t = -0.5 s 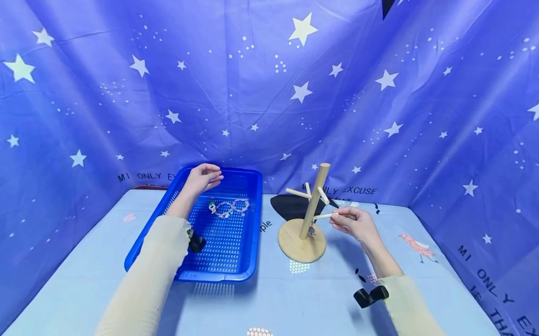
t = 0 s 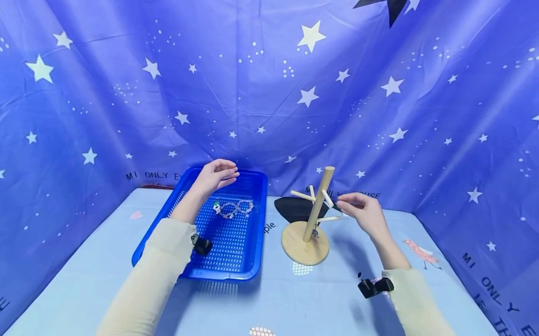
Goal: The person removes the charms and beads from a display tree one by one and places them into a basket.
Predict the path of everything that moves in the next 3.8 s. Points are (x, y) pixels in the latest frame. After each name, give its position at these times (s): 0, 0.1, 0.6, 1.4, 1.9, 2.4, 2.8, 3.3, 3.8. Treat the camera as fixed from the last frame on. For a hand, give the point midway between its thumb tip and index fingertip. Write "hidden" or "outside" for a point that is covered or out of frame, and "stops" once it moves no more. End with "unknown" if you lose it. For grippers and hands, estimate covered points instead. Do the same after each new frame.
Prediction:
wooden display tree: (312, 220) (312, 220) (313, 220) (319, 216) (325, 211) (327, 215) stops
key ring with blue charm: (316, 232) (316, 232) (316, 232) (314, 234) (317, 230) (318, 233) (317, 237) (318, 240) (283, 216)
left hand: (238, 168) (240, 168) (248, 172) (310, 208) (321, 216) (324, 228) (323, 232) (320, 234) (287, 212)
right hand: (342, 201) (341, 193) (325, 181) (333, 176) (343, 169) (342, 176) (343, 180) (342, 180) (358, 180)

